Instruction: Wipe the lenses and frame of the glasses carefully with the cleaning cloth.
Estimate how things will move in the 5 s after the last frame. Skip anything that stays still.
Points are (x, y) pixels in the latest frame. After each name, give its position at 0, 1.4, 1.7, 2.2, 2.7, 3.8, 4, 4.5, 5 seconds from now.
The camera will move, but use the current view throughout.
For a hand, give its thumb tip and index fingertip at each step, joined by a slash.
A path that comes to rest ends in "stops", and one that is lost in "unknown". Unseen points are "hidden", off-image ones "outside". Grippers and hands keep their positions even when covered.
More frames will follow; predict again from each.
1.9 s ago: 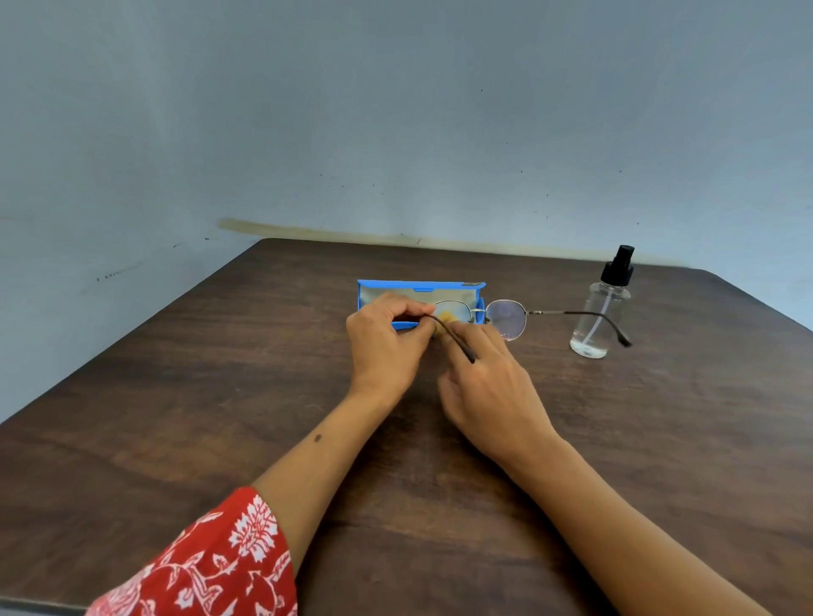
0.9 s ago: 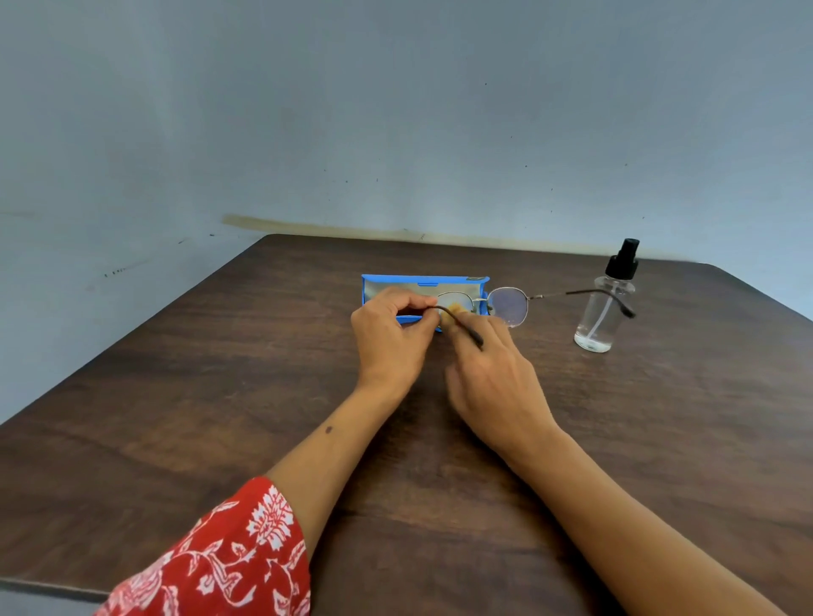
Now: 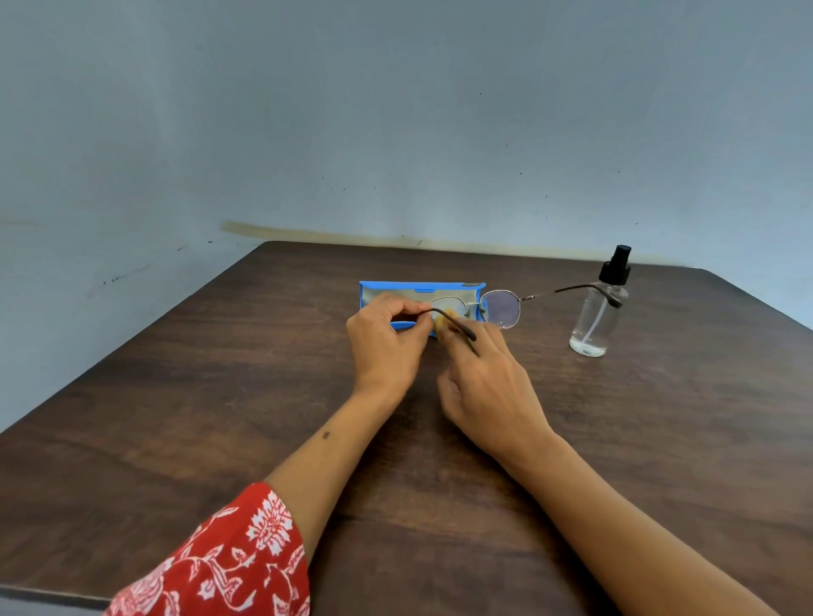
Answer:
yellow cleaning cloth: (446, 319) (462, 312) (462, 313) (448, 318) (461, 310) (447, 320) (462, 307) (461, 312) (488, 328)
right hand: (453, 366)/(446, 331) (461, 358)/(458, 323) (460, 360)/(457, 324) (453, 372)/(447, 329) (462, 365)/(458, 324) (455, 364)/(444, 329) (469, 353)/(460, 326) (472, 353)/(461, 327) (493, 326)/(490, 307)

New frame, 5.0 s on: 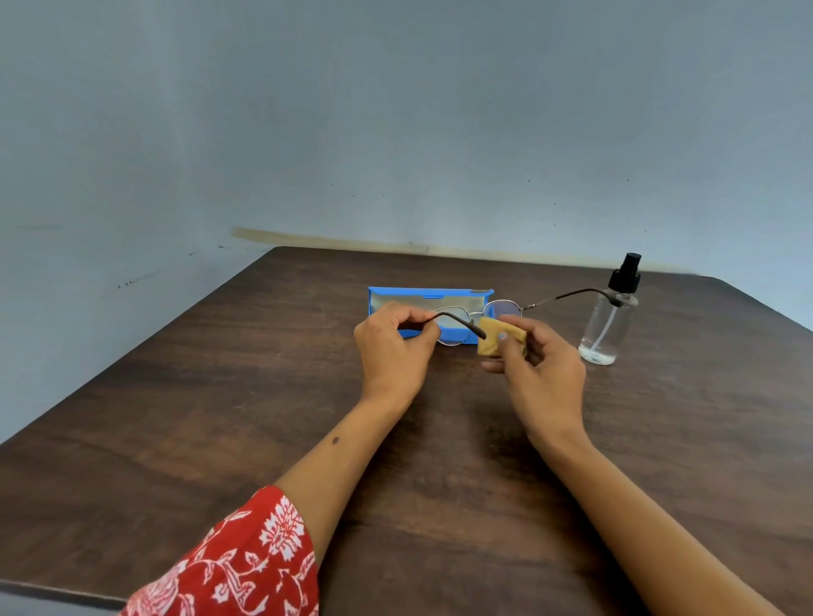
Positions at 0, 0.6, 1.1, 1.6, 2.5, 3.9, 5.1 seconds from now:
metal-framed eyeglasses: (478, 312) (496, 321) (485, 312) stops
yellow cleaning cloth: (497, 335) (462, 326) (455, 325) (463, 318) (464, 315) (457, 323) (467, 324)
left hand: (430, 321)/(435, 314) (450, 325)/(450, 315) (436, 321)/(439, 313) stops
right hand: (501, 333)/(498, 314) (470, 361)/(461, 342) (468, 369)/(458, 334) (467, 357)/(461, 327) (471, 371)/(460, 331) (466, 359)/(455, 333) (470, 361)/(465, 336)

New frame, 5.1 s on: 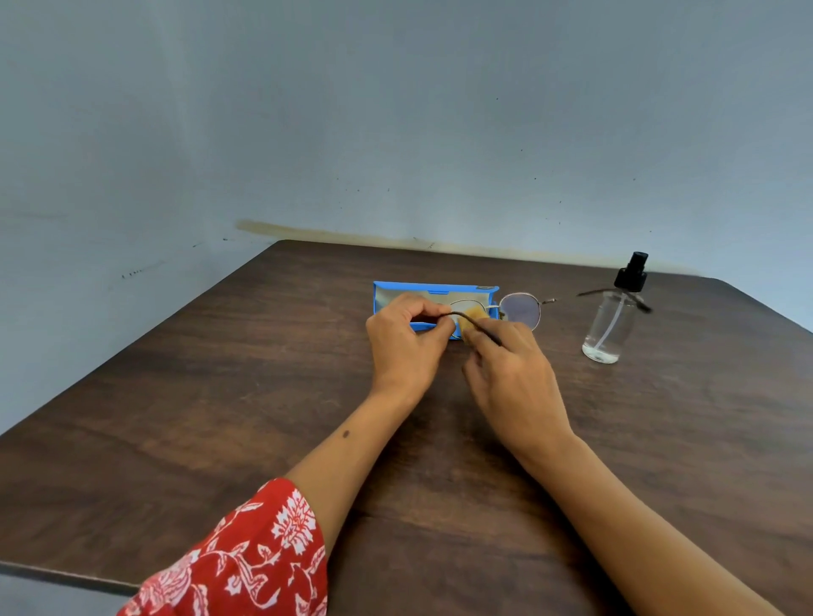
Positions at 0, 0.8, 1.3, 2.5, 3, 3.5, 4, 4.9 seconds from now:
yellow cleaning cloth: (473, 318) (457, 325) (465, 320) (466, 324) (474, 321) (460, 323) stops
right hand: (474, 354)/(470, 330) (463, 359)/(453, 338) (471, 357)/(463, 338) (472, 358)/(462, 342) (477, 351)/(469, 331) (463, 361)/(449, 341) (468, 351)/(458, 332) (467, 361)/(456, 334)

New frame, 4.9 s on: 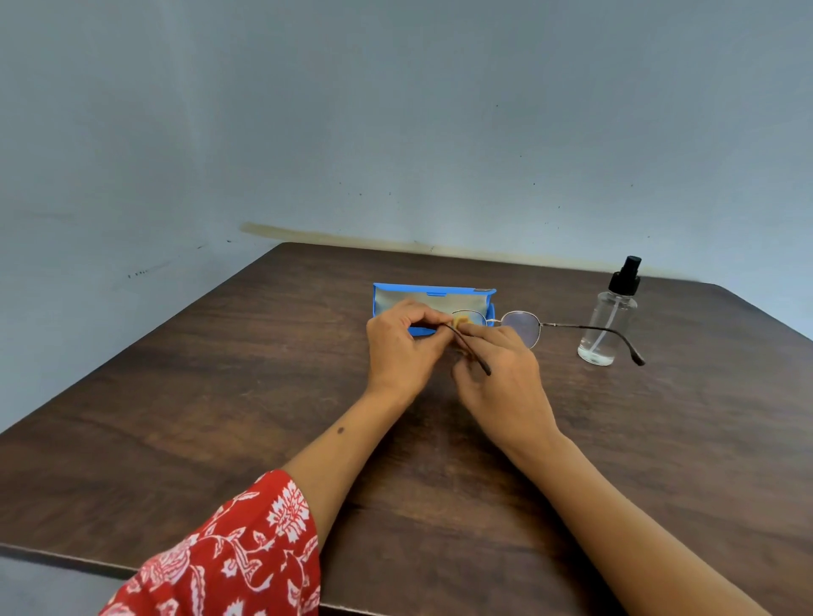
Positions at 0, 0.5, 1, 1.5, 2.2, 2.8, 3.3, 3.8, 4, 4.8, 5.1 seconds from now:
metal-framed eyeglasses: (494, 321) (477, 305) (474, 306) (471, 303) (472, 304) (476, 298) (482, 296) (475, 293) (475, 295) (477, 305) (476, 304)
yellow cleaning cloth: (459, 325) (485, 320) (502, 319) (506, 319) (506, 318) (502, 316) (509, 308) (505, 305) (508, 305) (517, 310) (515, 311)
left hand: (450, 323)/(450, 314) (430, 317)/(432, 313) (427, 312)/(431, 307) (423, 312)/(428, 306) (425, 314)/(430, 309) (429, 310)/(433, 305) (436, 311)/(440, 306) (429, 310)/(433, 304) stops
right hand: (463, 362)/(452, 335) (494, 339)/(486, 324) (503, 345)/(499, 324) (506, 344)/(503, 323) (508, 345)/(504, 323) (502, 342)/(499, 320) (507, 332)/(506, 310) (505, 331)/(501, 311) (508, 332)/(506, 312) (520, 333)/(519, 313) (516, 335)/(514, 315)

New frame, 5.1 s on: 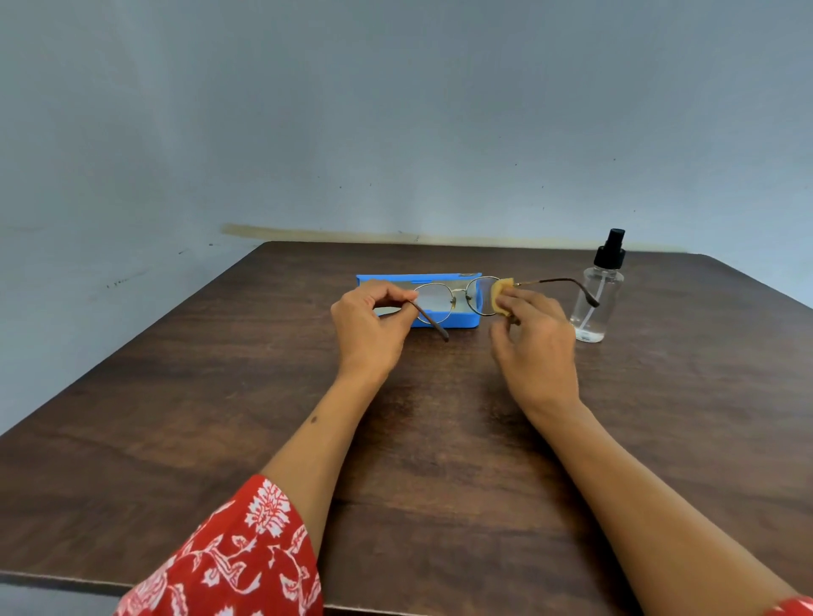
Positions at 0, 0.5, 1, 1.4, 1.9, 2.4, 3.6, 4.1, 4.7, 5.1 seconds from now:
yellow cleaning cloth: (500, 295) (490, 298) (481, 305) (486, 302) (499, 300) (482, 295) (491, 302) (492, 306) (493, 306) (500, 303)
right hand: (502, 319)/(500, 298) (493, 326)/(488, 305) (487, 328)/(480, 307) (491, 327)/(484, 307) (502, 323)/(498, 301) (488, 321)/(482, 298) (496, 327)/(491, 306) (498, 330)/(491, 310) (498, 329)/(491, 310) (506, 324)/(499, 305)

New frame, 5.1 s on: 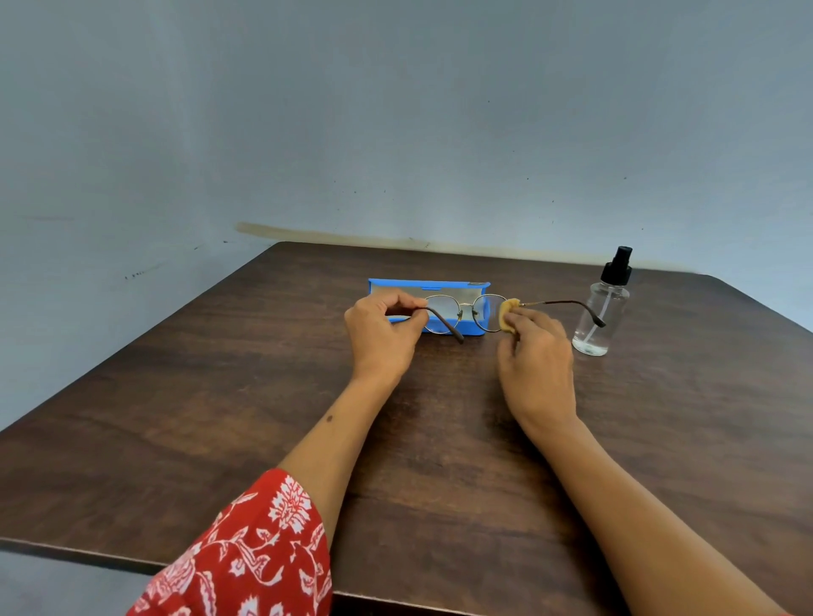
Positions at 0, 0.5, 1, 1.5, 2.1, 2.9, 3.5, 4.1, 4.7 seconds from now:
metal-framed eyeglasses: (466, 305) (472, 307) (469, 307) (462, 306) (461, 304) (481, 312) (497, 319) (485, 303) (488, 314)
yellow cleaning cloth: (508, 312) (499, 310) (488, 309) (482, 316) (483, 317) (521, 324) (538, 329) (516, 335) (497, 281)
left hand: (421, 308)/(427, 301) (425, 311)/(432, 304) (424, 309)/(429, 301) (418, 306)/(421, 297) (415, 302)/(418, 294) (433, 304)/(429, 294) (442, 307)/(446, 306) (430, 291)/(435, 302) (450, 299)/(454, 310)
right hand: (513, 334)/(507, 315) (504, 336)/(497, 313) (496, 339)/(488, 312) (490, 346)/(479, 321) (496, 354)/(481, 321) (540, 309)/(516, 307) (554, 308)/(539, 315) (525, 333)/(529, 316) (509, 303)/(502, 284)

